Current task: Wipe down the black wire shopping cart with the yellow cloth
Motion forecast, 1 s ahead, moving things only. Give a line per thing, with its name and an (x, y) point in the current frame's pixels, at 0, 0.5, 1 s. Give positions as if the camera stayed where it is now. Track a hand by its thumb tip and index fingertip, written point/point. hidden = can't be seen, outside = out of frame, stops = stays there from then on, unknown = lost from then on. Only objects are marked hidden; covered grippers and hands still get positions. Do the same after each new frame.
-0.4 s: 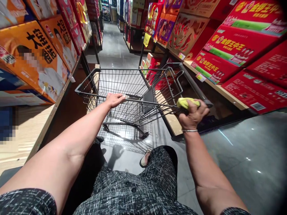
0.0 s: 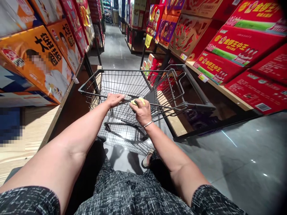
yellow cloth: (138, 102) (194, 113) (181, 116)
black wire shopping cart: (137, 96) (135, 99) (133, 100)
left hand: (124, 95)/(124, 102) (129, 95)/(128, 96) (153, 106)/(156, 110)
right hand: (137, 109)/(131, 105) (187, 121)/(183, 114) (182, 124)/(175, 118)

